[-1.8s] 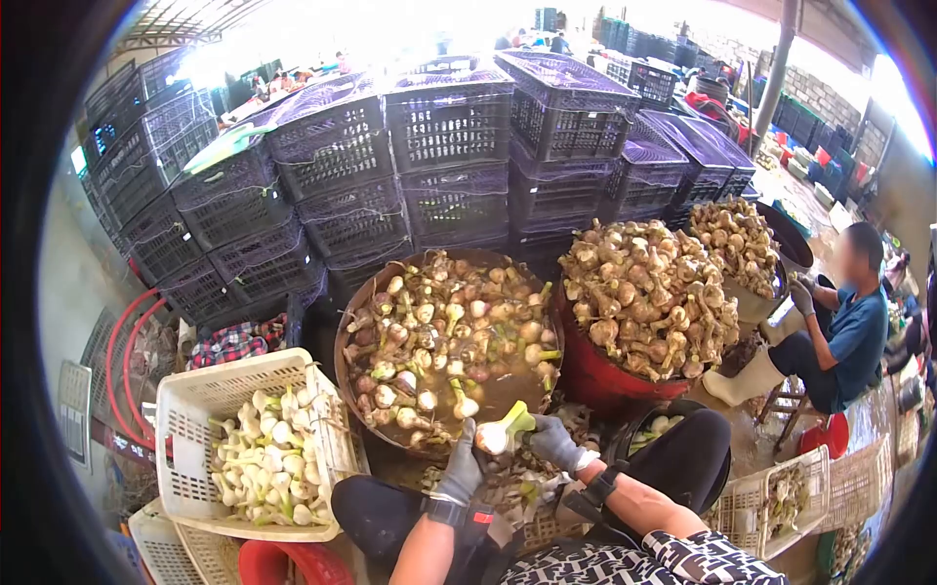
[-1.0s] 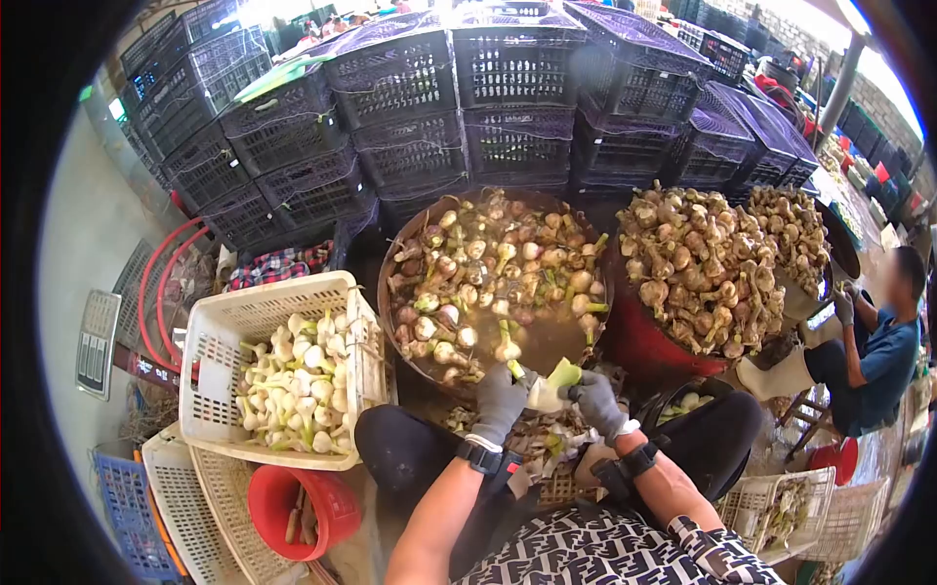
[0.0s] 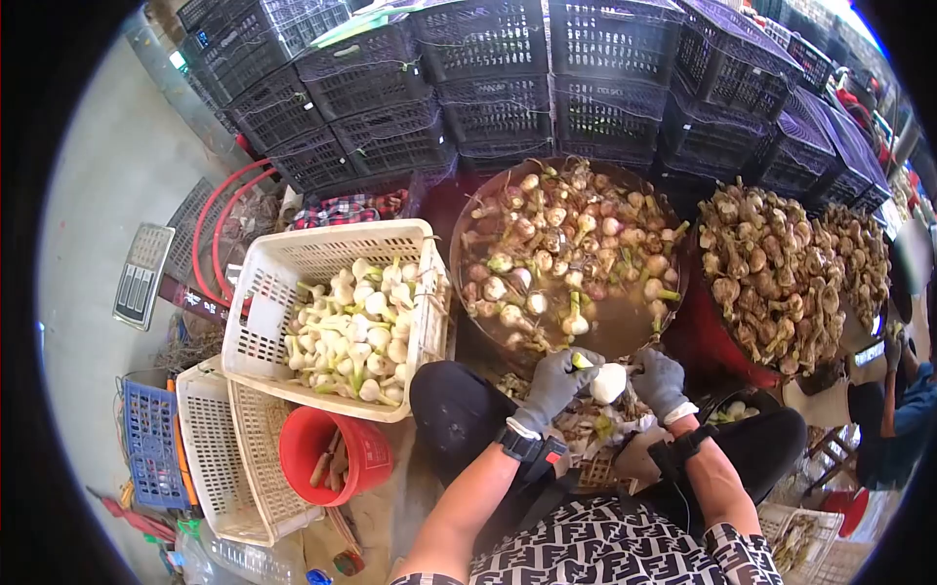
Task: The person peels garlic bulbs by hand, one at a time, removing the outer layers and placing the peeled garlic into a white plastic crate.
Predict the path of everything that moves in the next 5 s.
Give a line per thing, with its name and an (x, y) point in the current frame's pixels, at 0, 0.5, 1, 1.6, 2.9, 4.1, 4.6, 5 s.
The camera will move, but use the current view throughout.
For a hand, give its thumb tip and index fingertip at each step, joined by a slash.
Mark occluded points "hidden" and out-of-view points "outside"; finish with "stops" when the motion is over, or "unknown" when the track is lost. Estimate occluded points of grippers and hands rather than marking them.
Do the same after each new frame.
garlic bulb with green stem: (608, 382) (633, 362) hidden hidden hidden hidden hidden hidden
garlic bulb with green stem: (574, 322) (574, 322) (574, 322) (574, 332) (601, 359) (608, 361) (599, 350) (600, 377)
left hand: (595, 368)/(594, 361) (598, 354)/(602, 348) (503, 296)/(513, 286) (533, 295)/(539, 289) (615, 374)/(606, 345) (582, 334)/(581, 339) (577, 335)/(574, 338) (599, 361)/(591, 355)
right hand: (636, 372)/(640, 364) (638, 378)/(635, 345) (629, 348)/(622, 342) (586, 338)/(596, 332) (621, 355)/(618, 360) (635, 371)/(631, 359) (667, 375)/(667, 361) (619, 374)/(615, 362)

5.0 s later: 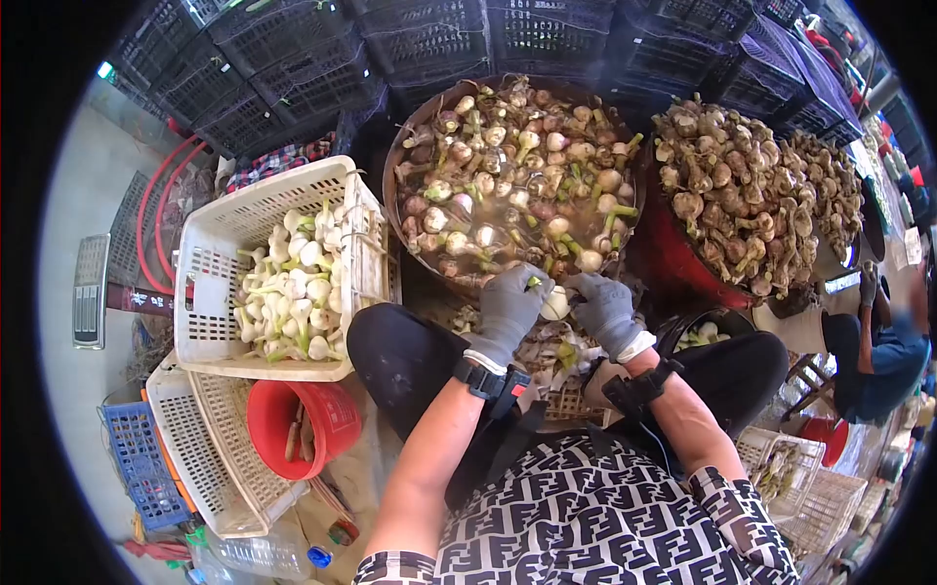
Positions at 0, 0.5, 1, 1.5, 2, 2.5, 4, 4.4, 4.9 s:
garlic bulb with green stem: hidden hidden hidden hidden (486, 278) (517, 262) (554, 277) (556, 290) (556, 306)
left hand: (550, 285)/(541, 279) (543, 290)/(536, 286) (546, 290)/(540, 287) (521, 300)/(523, 287) (439, 244)/(431, 230) (519, 264)/(499, 239) (552, 277)/(555, 273) (551, 277)/(536, 274) (552, 291)/(547, 286)
right hand: (575, 298)/(570, 286) (569, 304)/(576, 291) (568, 310)/(566, 293) (607, 301)/(610, 291) (515, 266)/(509, 260) (531, 252)/(537, 252) (579, 296)/(575, 278) (592, 301)/(585, 291) (609, 306)/(611, 287)

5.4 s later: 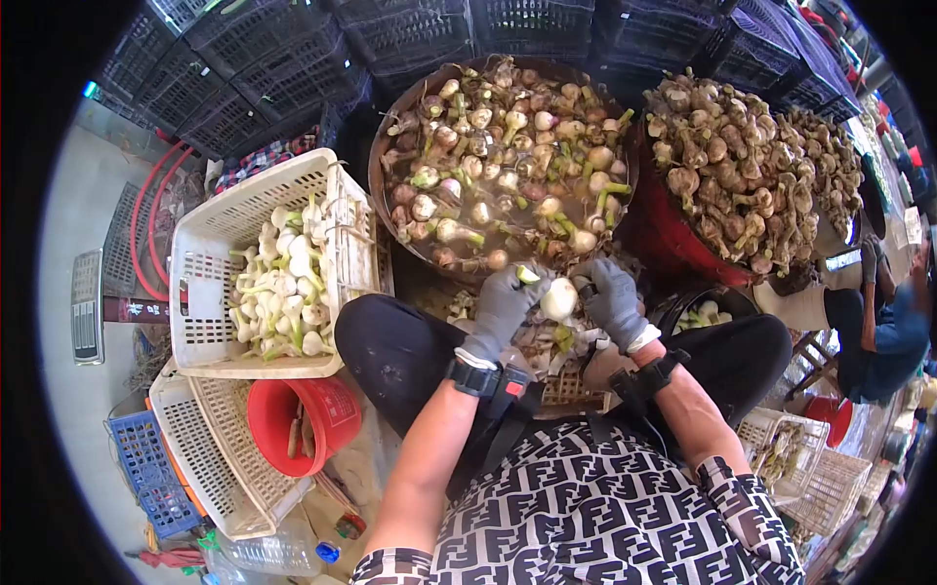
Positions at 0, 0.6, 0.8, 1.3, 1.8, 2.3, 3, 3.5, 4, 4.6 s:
garlic bulb with green stem: (558, 298) (553, 297) (556, 294) (671, 287) hidden hidden hidden hidden hidden hidden
garlic bulb with green stem: hidden hidden hidden hidden hidden (535, 263) (541, 280) (539, 280) (544, 296) (328, 238)
left hand: (546, 282)/(543, 278) (540, 285)/(536, 276) (543, 292)/(542, 276) (481, 233)/(480, 214) (455, 218)/(465, 211) (539, 276)/(533, 230) (547, 278)/(543, 266) (530, 274)/(536, 283) (540, 288)/(526, 273) (331, 252)/(348, 195)
right hand: (579, 283)/(578, 276) (582, 292)/(581, 276) (604, 308)/(604, 292) (663, 288)/(659, 270) (533, 256)/(526, 250) (558, 251)/(553, 248) (561, 276)/(558, 268) (559, 289)/(552, 278) (573, 296)/(563, 285) (613, 301)/(609, 292)

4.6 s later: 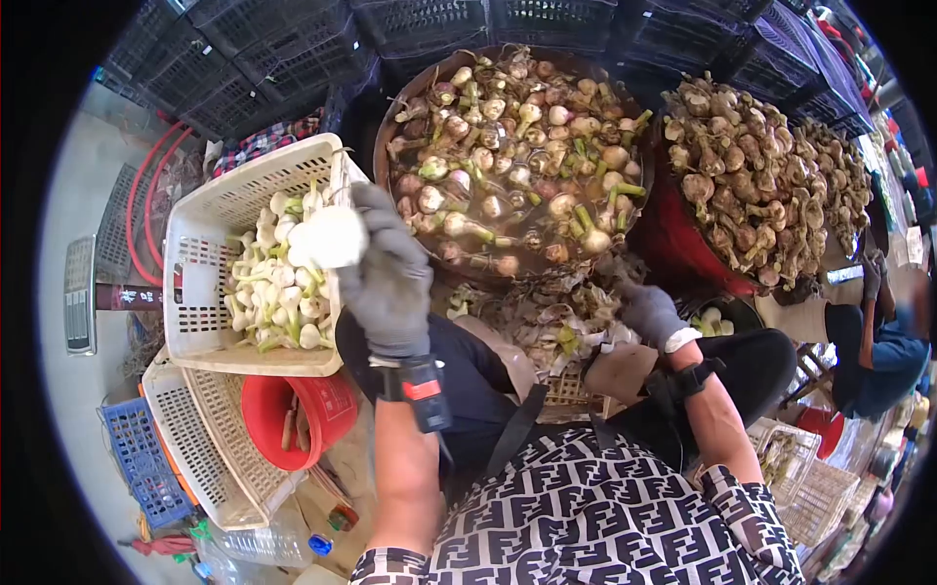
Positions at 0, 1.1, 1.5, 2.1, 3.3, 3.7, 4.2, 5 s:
garlic bulb with green stem: (556, 253) (554, 263) (563, 275) (543, 263) (504, 238) (622, 281) hidden hidden
garlic bulb with green stem: hidden hidden hidden hidden hidden (522, 248) (522, 248) (551, 266)
left hand: (336, 253)/(357, 190) (556, 276)/(536, 234) (565, 293)/(560, 253) (547, 268)/(545, 260) (469, 245)/(479, 243) (536, 270)/(543, 262) (480, 249)/(478, 234) (564, 280)/(548, 242)
right hand: (623, 308)/(619, 298) (560, 248)/(567, 257) (581, 275)/(580, 282) (570, 279)/(568, 265) (627, 326)/(619, 297) (623, 296)/(615, 269) (542, 237)/(548, 232) (566, 263)/(568, 263)

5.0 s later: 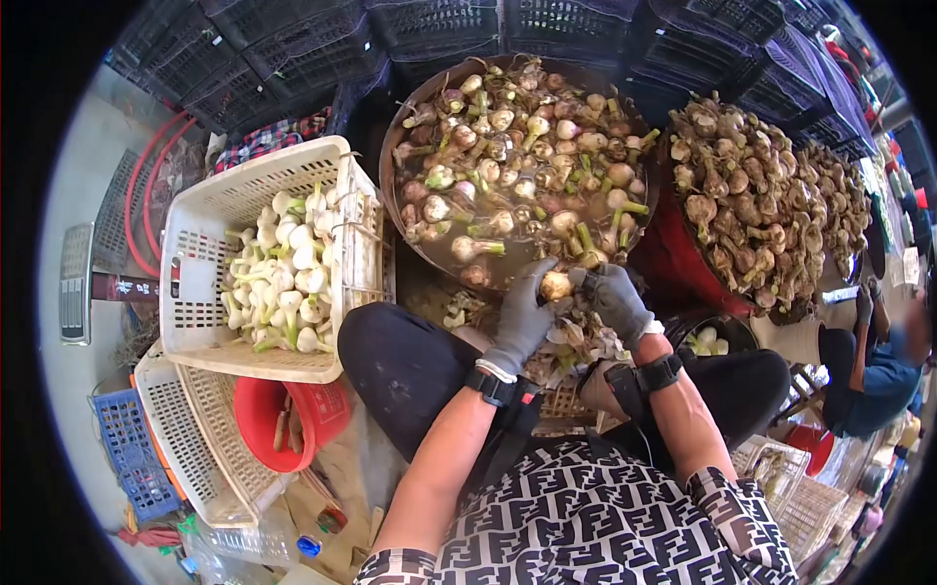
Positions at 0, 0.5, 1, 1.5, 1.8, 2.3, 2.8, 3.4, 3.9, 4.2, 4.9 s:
garlic bulb with green stem: (555, 284) (557, 282) (555, 292) (558, 296) (554, 317) (577, 314) (558, 297) (672, 284) hidden hidden hidden
garlic bulb with pale stem: hidden hidden hidden hidden hidden hidden hidden (546, 278) (549, 271) (550, 267) (564, 289)
left hand: (567, 298)/(554, 259) (538, 273)/(554, 273) (550, 278)/(534, 277) (544, 278)/(541, 278) (553, 300)/(542, 292) (562, 303)/(564, 292) (536, 280)/(544, 280) (635, 275)/(638, 270) (492, 255)/(505, 249) (530, 271)/(518, 247) (578, 314)/(559, 263)
right hand: (571, 281)/(572, 282) (580, 302)/(576, 293) (581, 313)/(576, 304) (634, 310)/(630, 293) (568, 311)/(574, 299) (616, 310)/(620, 300) (591, 309)/(585, 285) (586, 329)/(586, 307) (548, 264)/(545, 253) (575, 263)/(568, 254) (584, 287)/(582, 283)

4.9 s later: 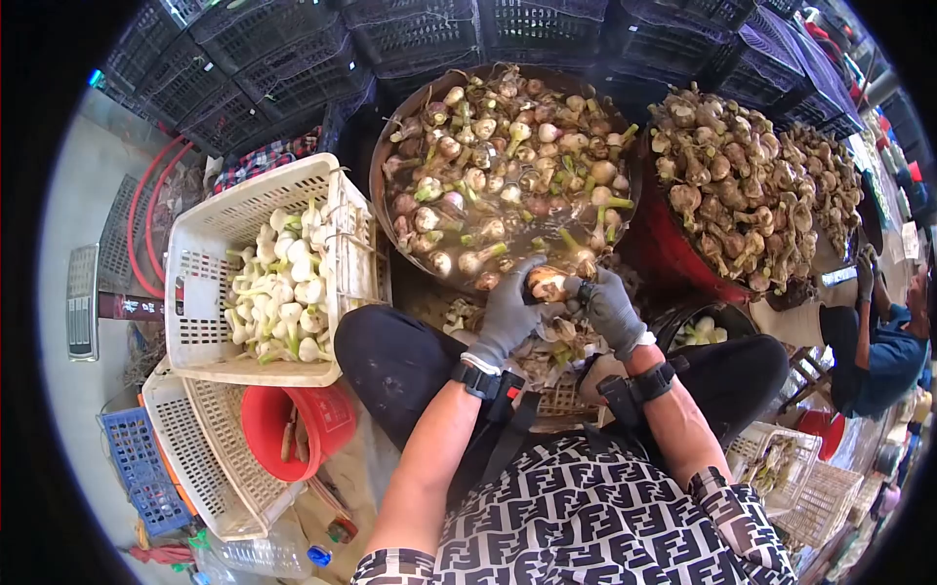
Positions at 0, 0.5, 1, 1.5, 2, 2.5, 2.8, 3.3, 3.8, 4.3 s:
garlic bulb with pale stem: (548, 284) (546, 276) (549, 279) (537, 282) (554, 307) (542, 287) (547, 300) (551, 284) (538, 274) (746, 291)
left hand: (563, 306)/(541, 259) (536, 273)/(545, 270) (530, 264)/(531, 262) (521, 269)/(519, 267) (548, 298)/(543, 285) (532, 286)/(532, 271) (540, 298)/(541, 282) (526, 288)/(530, 268) (509, 279)/(520, 275) (592, 249)/(599, 235)
right hand: (566, 279)/(565, 276) (564, 293)/(564, 281) (586, 297)/(579, 288) (598, 304)/(600, 284) (573, 302)/(580, 287) (584, 293)/(595, 280) (569, 297)/(575, 287) (600, 312)/(604, 301) (589, 274)/(579, 269) (586, 252)/(587, 244)

